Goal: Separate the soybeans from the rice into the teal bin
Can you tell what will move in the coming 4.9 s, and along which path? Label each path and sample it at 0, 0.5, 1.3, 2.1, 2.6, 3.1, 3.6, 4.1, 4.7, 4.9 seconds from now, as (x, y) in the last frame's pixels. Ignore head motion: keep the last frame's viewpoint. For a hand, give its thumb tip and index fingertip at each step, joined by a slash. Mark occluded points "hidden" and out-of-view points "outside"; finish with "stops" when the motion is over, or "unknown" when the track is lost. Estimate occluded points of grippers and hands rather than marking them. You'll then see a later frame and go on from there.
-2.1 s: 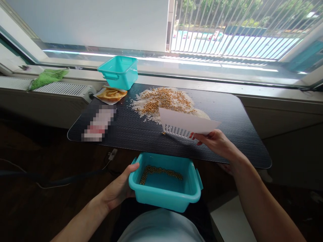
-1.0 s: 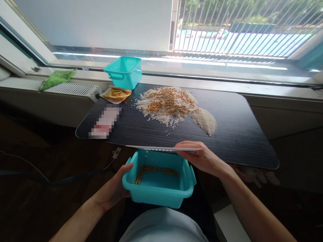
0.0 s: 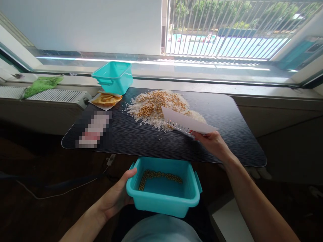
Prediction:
teal plastic bin with soybeans: (164, 186) (168, 187) (172, 189) (172, 189) (173, 189) (172, 190) (167, 189) stops
white slotted card: (187, 123) (202, 130) (198, 128) (194, 126) (194, 135) (194, 145) (190, 120) (188, 120) (197, 138) (194, 133)
left hand: (137, 166)/(147, 169) (141, 167)/(152, 171) (144, 167)/(156, 172) (144, 167)/(156, 173) (144, 168)/(157, 174) (143, 168)/(155, 174) (138, 168)/(150, 173) stops
right hand: (192, 132)/(190, 133) (207, 140)/(204, 140) unknown

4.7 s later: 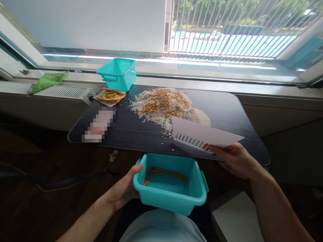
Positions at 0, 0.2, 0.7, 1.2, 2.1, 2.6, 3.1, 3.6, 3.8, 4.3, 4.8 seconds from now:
teal plastic bin with soybeans: (170, 182) (170, 182) (169, 183) (164, 180) (163, 180) (146, 176) (153, 177) (162, 179) (157, 177) (159, 178) (168, 180)
white slotted card: (201, 135) (198, 131) (188, 125) (187, 132) (160, 138) (145, 141) (197, 118) (167, 133) (157, 134) (193, 123) (206, 115)
left hand: (143, 162)/(154, 167) (143, 162)/(155, 168) (141, 163)/(153, 167) (137, 162)/(148, 165) (137, 161)/(148, 165) (120, 164)/(132, 165) (128, 161)/(139, 164) (138, 161)/(146, 163) (134, 161)/(142, 163) (137, 160)/(145, 163) (144, 159)/(153, 164)
right hand: (209, 146)/(204, 146) (204, 143)/(202, 145) (195, 137)/(195, 141) (195, 141)/(193, 143) unknown

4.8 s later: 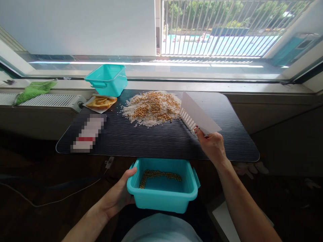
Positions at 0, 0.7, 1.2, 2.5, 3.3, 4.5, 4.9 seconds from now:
teal plastic bin with soybeans: (163, 184) (166, 185) (170, 185) (167, 185) (151, 182) (144, 181) (145, 181)
white slotted card: (196, 116) (192, 121) (205, 143) (190, 118) (168, 128) (172, 124) (157, 142)
left hand: (137, 165)/(148, 169) (139, 165)/(150, 169) (143, 165)/(154, 171) (140, 165)/(151, 170) (125, 165)/(136, 167) (117, 166)/(130, 168) (118, 167)/(130, 169)
right hand: (197, 128)/(196, 137) (195, 133)/(194, 137) (208, 156)/(204, 151) (193, 131)/(192, 131) (175, 138)/(172, 134) (178, 135)/(179, 137) (169, 149)/(165, 147)

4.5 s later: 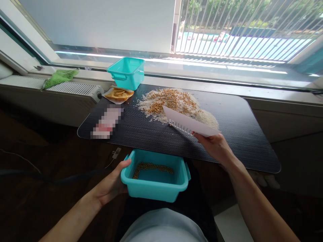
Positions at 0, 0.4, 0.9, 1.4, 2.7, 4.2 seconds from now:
teal plastic bin with soybeans: (155, 175) (156, 175) (159, 177) (162, 178) (151, 174) (172, 180)
white slotted card: (188, 123) (173, 140) (207, 117) (194, 121) (158, 144) (201, 126)
left hand: (132, 158)/(141, 161) (133, 158)/(141, 162) (136, 158)/(146, 163) (140, 158)/(149, 162) (128, 159)/(137, 162) (148, 158)/(155, 162)
right hand: (194, 135)/(194, 137) (186, 148)/(180, 145) (208, 131)/(205, 132) (198, 133)/(197, 134) (171, 152)/(165, 155) (207, 138)/(203, 137)

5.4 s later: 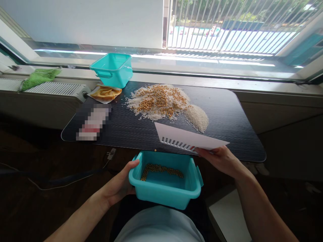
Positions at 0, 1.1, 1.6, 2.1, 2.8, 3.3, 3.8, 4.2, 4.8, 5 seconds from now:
teal plastic bin with soybeans: (165, 179) (161, 177) (161, 177) (156, 176) (149, 175) (156, 176) (157, 176) (154, 175) (149, 173) (148, 172)
white slotted card: (187, 139) (191, 112) (186, 118) (172, 147) (191, 113) (190, 111) (188, 112) (173, 118) (169, 117) (166, 117)
left hand: (139, 159)/(149, 163) (136, 158)/(146, 162) (135, 158)/(146, 161) (131, 158)/(143, 161) (124, 159)/(135, 162) (131, 158)/(141, 161) (132, 158)/(143, 161) (129, 157)/(139, 159) (124, 157)/(134, 159) (123, 157)/(134, 160)
right hand: (195, 149)/(189, 147) (195, 123)/(195, 126) (192, 129)/(191, 130) (186, 151)/(180, 148) (192, 127)/(190, 128) (194, 123)/(192, 125) (193, 125)/(191, 127) (181, 129)/(179, 131) (176, 126)/(177, 128) (173, 128)/(171, 127)

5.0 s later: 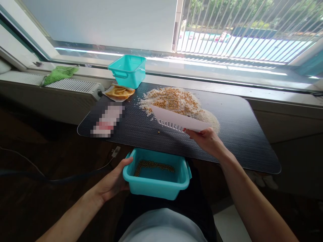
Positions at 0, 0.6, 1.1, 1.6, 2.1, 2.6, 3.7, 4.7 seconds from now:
teal plastic bin with soybeans: (156, 173) (162, 176) (164, 177) (165, 177) (166, 178) (166, 177) (169, 179) (174, 182)
white slotted card: (178, 120) (183, 128) (215, 119) (209, 118) (192, 146) (206, 117) (215, 134) (203, 129)
left hand: (134, 156)/(143, 160) (139, 157)/(147, 160) (143, 157)/(151, 161) (144, 157)/(151, 160) (143, 157)/(151, 161) (144, 157)/(152, 161) (147, 158)/(155, 161) (151, 159)/(157, 162)
right hand: (185, 132)/(183, 130) (188, 140)/(185, 139) (214, 133)/(211, 137) (211, 133)/(208, 135) (203, 154)/(196, 150) (209, 128)/(210, 134) (219, 144)/(215, 144) (209, 141)/(205, 138)

